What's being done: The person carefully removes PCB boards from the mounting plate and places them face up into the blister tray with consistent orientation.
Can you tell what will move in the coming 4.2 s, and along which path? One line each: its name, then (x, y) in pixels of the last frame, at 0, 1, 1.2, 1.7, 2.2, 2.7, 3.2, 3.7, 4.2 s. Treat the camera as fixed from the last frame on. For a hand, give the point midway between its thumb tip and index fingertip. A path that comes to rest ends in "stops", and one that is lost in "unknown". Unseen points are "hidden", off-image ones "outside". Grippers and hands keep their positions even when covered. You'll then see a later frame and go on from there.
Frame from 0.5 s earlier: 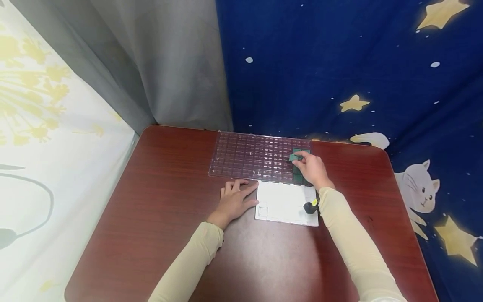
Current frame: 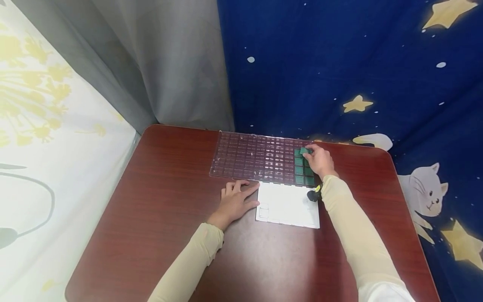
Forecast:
right hand: (302, 150) (306, 144) (306, 143) (307, 147) (295, 159) (277, 179) (266, 201) (261, 211) (260, 211)

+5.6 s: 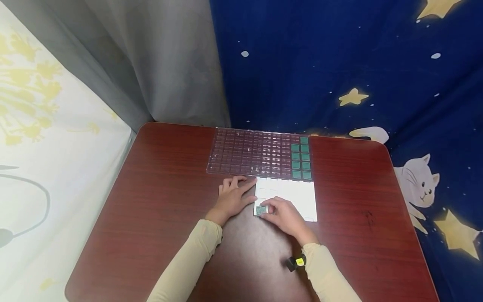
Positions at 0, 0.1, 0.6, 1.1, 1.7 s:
small green PCB board: (261, 210) (262, 208) (286, 170) (295, 150) (296, 142)
right hand: (257, 211) (257, 209) (280, 173) (290, 151) (293, 142)

